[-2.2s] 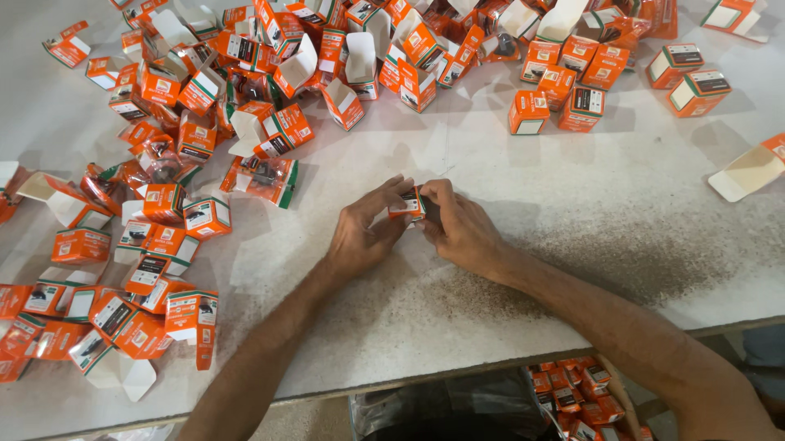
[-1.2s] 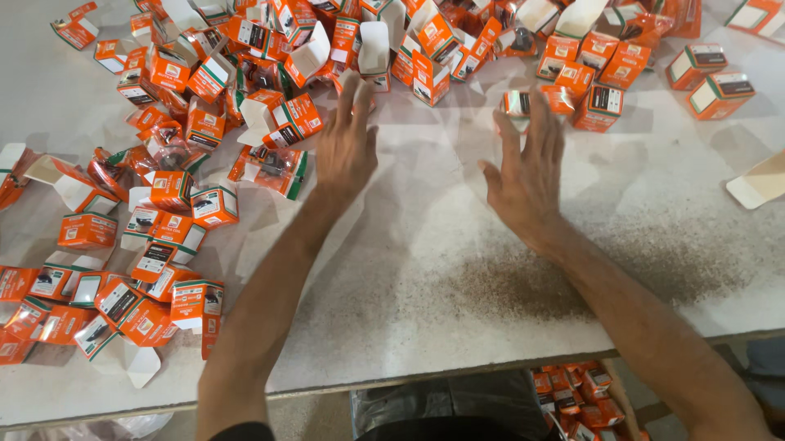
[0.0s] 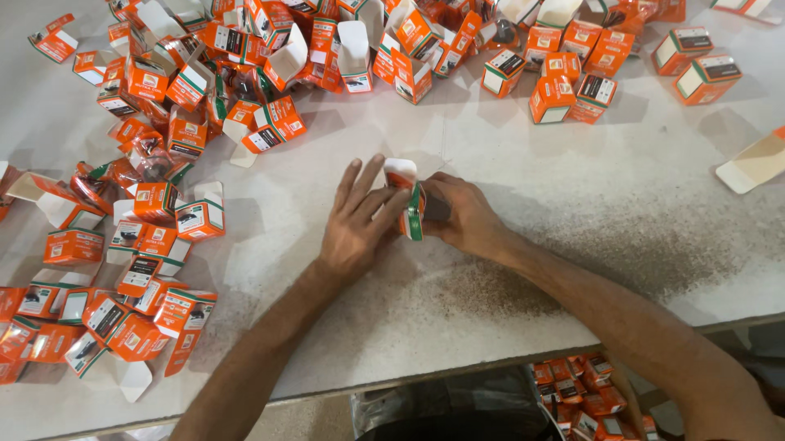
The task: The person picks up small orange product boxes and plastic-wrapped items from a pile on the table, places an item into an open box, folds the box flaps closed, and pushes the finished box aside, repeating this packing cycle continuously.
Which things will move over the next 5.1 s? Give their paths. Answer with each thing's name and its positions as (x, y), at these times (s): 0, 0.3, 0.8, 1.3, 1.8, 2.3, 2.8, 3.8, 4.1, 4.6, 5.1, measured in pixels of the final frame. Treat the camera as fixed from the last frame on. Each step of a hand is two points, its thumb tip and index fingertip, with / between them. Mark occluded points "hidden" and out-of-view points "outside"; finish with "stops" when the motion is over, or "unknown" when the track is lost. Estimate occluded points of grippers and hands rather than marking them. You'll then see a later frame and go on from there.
orange product box: (413, 202) (417, 202) (408, 198) (405, 201) (411, 206) (404, 201) (524, 83) stops
orange product box: (273, 125) (273, 125) (273, 125) (273, 125) (273, 125) (273, 125) (334, 124) (409, 196) (415, 199) (406, 199) (402, 197)
plastic-wrapped item: (412, 211) (416, 201) (412, 192) (404, 198) hidden hidden hidden hidden hidden hidden hidden
plastic-wrapped item: hidden hidden hidden hidden hidden hidden hidden (342, 170) (409, 206) (402, 200) (399, 197)
left hand: (401, 226)/(407, 191) (404, 199)/(404, 187) (406, 177)/(396, 176) (386, 185)/(396, 187) (406, 222)/(408, 194) (401, 229)/(411, 209) (336, 137)/(346, 111) (346, 187)/(327, 153) (397, 221)/(401, 184) (402, 190)/(383, 169) (380, 188)/(394, 191)
right hand: (416, 232)/(411, 190) (410, 231)/(408, 193) (418, 220)/(418, 171) (426, 223)/(412, 184) (421, 219)/(420, 187) (428, 222)/(415, 210) (433, 177)/(432, 146) (417, 224)/(418, 186) (417, 228)/(412, 190) (411, 232)/(407, 190) (415, 223)/(409, 185)

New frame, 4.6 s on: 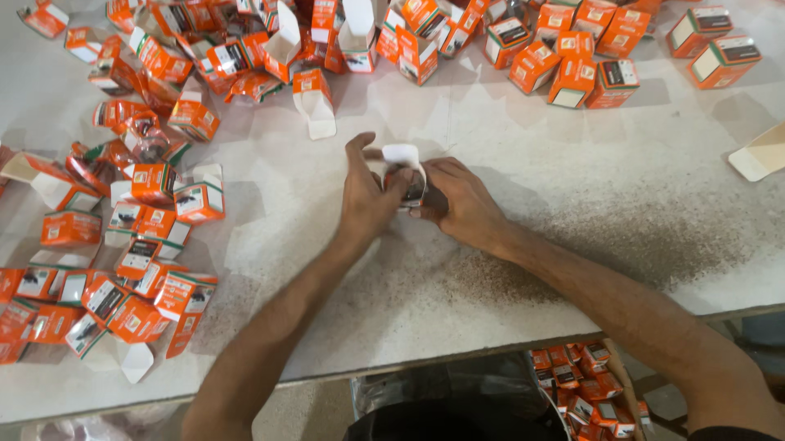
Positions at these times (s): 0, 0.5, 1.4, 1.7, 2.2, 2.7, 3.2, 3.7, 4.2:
orange product box: (408, 184) (405, 181) (412, 186) (469, 123) (537, 99) stops
orange product box: (313, 94) (313, 94) (313, 94) (313, 94) (412, 169) (422, 174) (419, 178) (412, 178) (409, 177)
plastic-wrapped item: hidden hidden hidden hidden hidden (323, 138) (415, 178) (412, 174) (408, 175)
left hand: (404, 175)/(386, 153) (382, 172)/(397, 175) (411, 207)/(409, 191) (368, 158)/(350, 124) (320, 119)/(332, 80) (332, 150)/(320, 124) (408, 199)/(410, 167) (413, 174)/(417, 159) (392, 173)/(416, 166)
right hand: (413, 217)/(409, 174) (418, 209)/(412, 170) (419, 207)/(422, 192) (461, 143)/(471, 110) (415, 185)/(416, 138) (420, 200)/(425, 158) (414, 209)/(414, 164) (419, 208)/(419, 161) (431, 198)/(421, 156)

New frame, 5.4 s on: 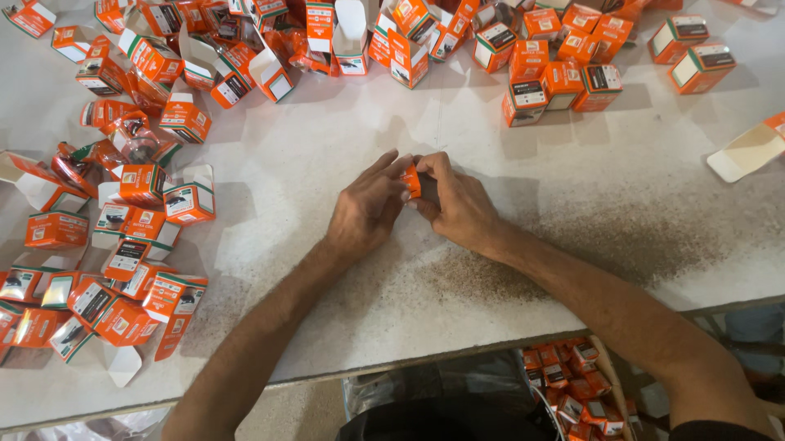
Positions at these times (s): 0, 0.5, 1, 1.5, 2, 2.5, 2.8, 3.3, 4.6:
orange product box: (417, 183) (466, 109) hidden hidden hidden hidden hidden hidden hidden
orange product box: (407, 61) (407, 61) (420, 69) (435, 145) (413, 178) (422, 186) (414, 177) stops
plastic-wrapped item: hidden hidden hidden (323, 61) (343, 160) (409, 172) (407, 171) (406, 174) hidden
left hand: (403, 195)/(401, 185) (379, 184)/(376, 168) (408, 48)/(399, 37) (321, 75)/(309, 37) (341, 170)/(341, 134) (416, 205)/(418, 179) (408, 202)/(413, 171) (409, 171)/(388, 148) (396, 171)/(411, 151)
right hand: (410, 202)/(422, 166) (453, 118)/(472, 64) (459, 144)/(489, 78) (428, 170)/(436, 124) (411, 210)/(412, 173) (419, 211)/(418, 179) (412, 212)/(411, 165) (409, 209)/(413, 151) (420, 198)/(429, 167)

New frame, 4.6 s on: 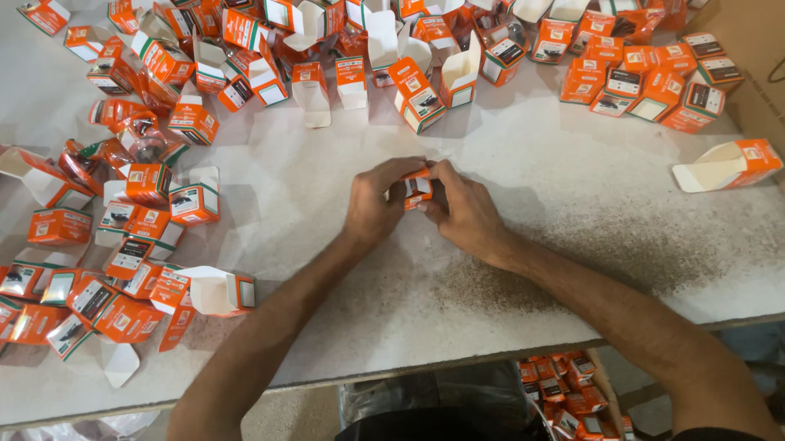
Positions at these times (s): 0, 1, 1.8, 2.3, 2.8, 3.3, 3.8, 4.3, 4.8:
orange product box: (418, 189) (412, 184) (555, 63) stops
orange product box: (417, 96) (417, 96) (458, 136) (416, 160) (429, 189) (418, 186) (412, 186) (415, 191) (420, 191)
left hand: (399, 180)/(415, 160) (406, 218)/(408, 197) (341, 58)/(338, 48) (371, 73)/(368, 38) (400, 215)/(415, 194) (408, 178)/(383, 153) (381, 176)/(402, 178) (418, 213)/(420, 184) (413, 219)/(412, 203)
right hand: (422, 207)/(432, 177) (422, 210)/(416, 191) (446, 163)/(467, 121) (410, 191)/(418, 139) (412, 217)/(414, 173) (411, 216)/(420, 164) (415, 215)/(415, 182) (413, 209)/(434, 175) (416, 214)/(420, 193)

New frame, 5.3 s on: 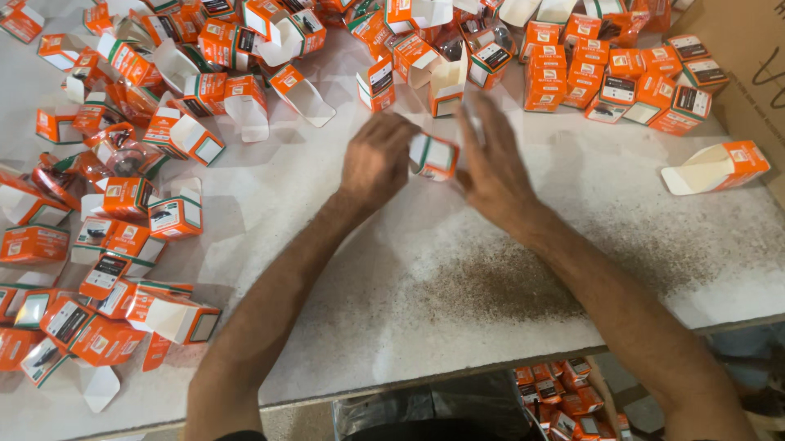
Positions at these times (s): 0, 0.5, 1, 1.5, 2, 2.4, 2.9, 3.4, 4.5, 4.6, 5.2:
orange product box: (433, 157) (418, 173) (416, 185) (405, 190) (400, 190) (399, 192) (403, 195) (405, 199) (522, 114) stops
orange product box: (377, 83) (377, 83) (377, 83) (377, 83) (377, 83) (377, 83) (377, 83) (377, 83) (415, 184) (416, 182) (417, 195)
plastic-wrapped item: hidden hidden (329, 51) (401, 192) (399, 187) (395, 192) hidden hidden hidden hidden hidden
left hand: (401, 144)/(412, 128) (360, 29)/(384, 16) (341, 76)/(341, 56) (397, 210)/(402, 176) (397, 191)/(380, 162) (381, 186)/(394, 183) (401, 211)/(404, 183) (399, 229)/(400, 207) (450, 49)/(455, 29) (437, 50)/(441, 30) (398, 213)/(404, 183)
right hand: (456, 171)/(460, 107) (415, 200)/(423, 157) (413, 218)/(422, 168) (407, 225)/(412, 178) (404, 223)/(410, 170) (403, 221)/(400, 181) (403, 217)/(420, 186) (408, 219)/(410, 201) (419, 216)/(423, 164) (417, 217)/(420, 166) (405, 224)/(410, 179)

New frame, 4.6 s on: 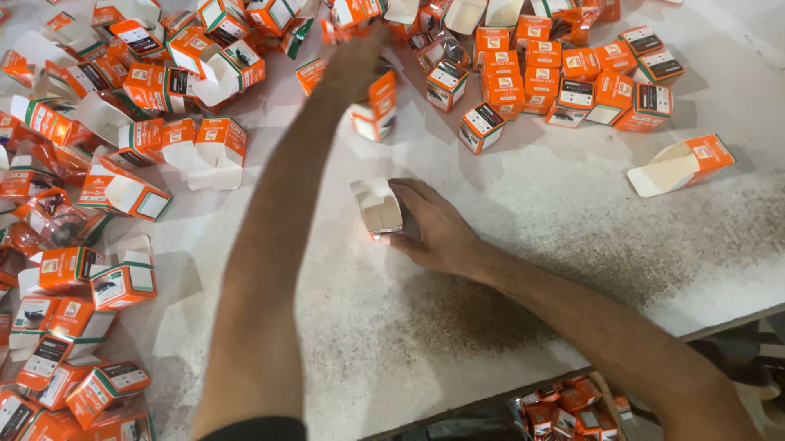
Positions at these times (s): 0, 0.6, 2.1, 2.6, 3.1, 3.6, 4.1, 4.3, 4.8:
orange product box: (481, 127) (481, 127) (481, 127) (481, 127) (485, 92) (503, 95) stops
orange product box: (381, 209) (385, 221) (373, 226) (367, 226) (515, 105) (531, 122) stops
orange product box: (375, 108) (375, 108) (375, 108) (375, 108) (375, 108) (424, 157) (403, 178) (377, 209) (371, 226)
plastic-wrapped item: hidden hidden hidden hidden hidden (434, 39) (362, 126) (308, 167) (373, 214)
left hand: (393, 60)/(395, 38) (370, 239)/(370, 210) (369, 240)/(370, 211) (364, 247)/(367, 225) (333, 164)/(315, 120) (435, 40)/(433, 32) (364, 136)/(363, 109) (315, 177)/(303, 167) (373, 236)/(372, 204)
right hand: (391, 239)/(387, 187) (379, 248)/(378, 202) (379, 239)/(396, 202) (370, 247)/(373, 190) (475, 111)/(494, 64) (428, 179)/(436, 134) (411, 202)/(409, 158) (390, 225)/(386, 184) (384, 239)/(375, 198)

